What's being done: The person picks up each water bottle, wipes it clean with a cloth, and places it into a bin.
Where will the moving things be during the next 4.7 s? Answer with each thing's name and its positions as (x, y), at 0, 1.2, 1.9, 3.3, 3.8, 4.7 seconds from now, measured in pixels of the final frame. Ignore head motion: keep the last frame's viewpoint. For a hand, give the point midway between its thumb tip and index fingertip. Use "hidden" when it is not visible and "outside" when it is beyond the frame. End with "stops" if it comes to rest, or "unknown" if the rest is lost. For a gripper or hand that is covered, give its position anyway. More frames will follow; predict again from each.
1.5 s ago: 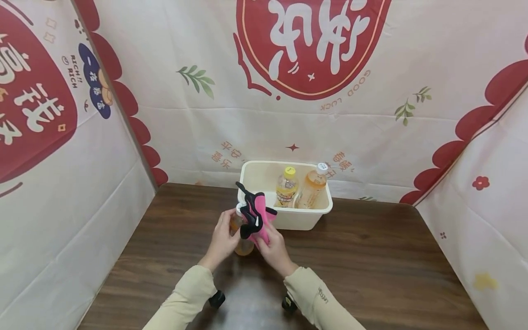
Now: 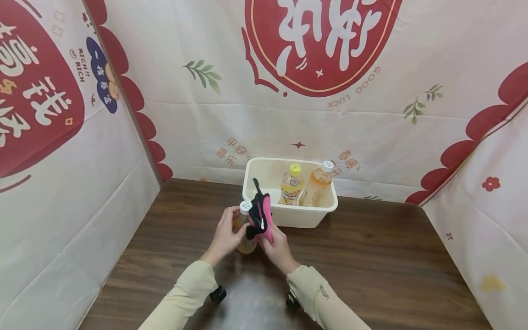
pink and black cloth: (261, 216) (262, 220) (263, 226) (268, 222) (263, 228) (261, 216)

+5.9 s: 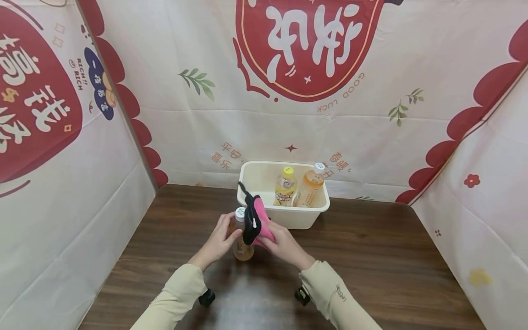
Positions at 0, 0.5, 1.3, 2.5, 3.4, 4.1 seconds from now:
pink and black cloth: (257, 220) (257, 229) (252, 215) (272, 233) (258, 240) (257, 220)
right hand: (264, 233) (260, 241) (260, 226) (278, 245) (262, 251) (264, 232)

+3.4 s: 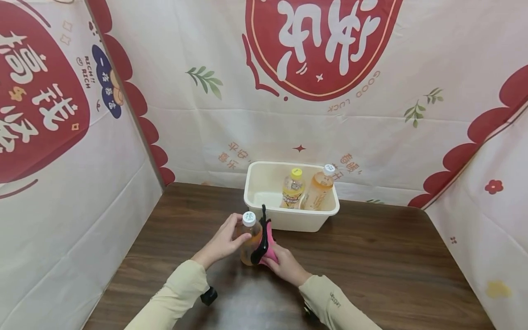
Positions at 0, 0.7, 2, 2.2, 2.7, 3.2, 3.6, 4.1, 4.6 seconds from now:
pink and black cloth: (265, 243) (264, 222) (260, 220) (264, 226) (266, 251) (262, 221) (265, 249) (275, 241) (265, 223)
right hand: (269, 254) (272, 235) (270, 233) (269, 237) (273, 260) (271, 234) (271, 259) (284, 255) (272, 238)

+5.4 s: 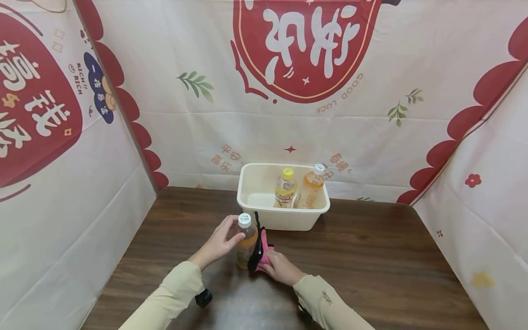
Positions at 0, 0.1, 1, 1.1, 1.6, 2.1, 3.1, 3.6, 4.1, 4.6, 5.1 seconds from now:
pink and black cloth: (260, 250) (261, 248) (259, 244) (261, 250) (258, 224) (260, 249) (261, 230) (265, 249) (332, 252) (343, 256) (342, 260)
right hand: (266, 262) (266, 259) (264, 256) (266, 262) (267, 238) (265, 259) (264, 246) (274, 262) (341, 259) (344, 259) (348, 234)

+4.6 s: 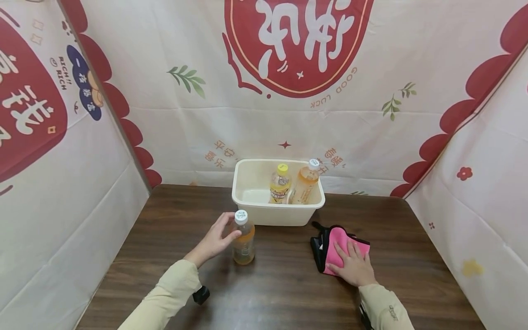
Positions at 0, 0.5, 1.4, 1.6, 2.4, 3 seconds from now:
white-capped bottle of amber drink: (243, 239) (242, 240) (246, 233) (243, 202) (250, 177) (255, 185)
left hand: (249, 225) (249, 224) (248, 210) (245, 181) (258, 161) (263, 173)
right hand: (339, 253) (343, 229) (319, 207) stops

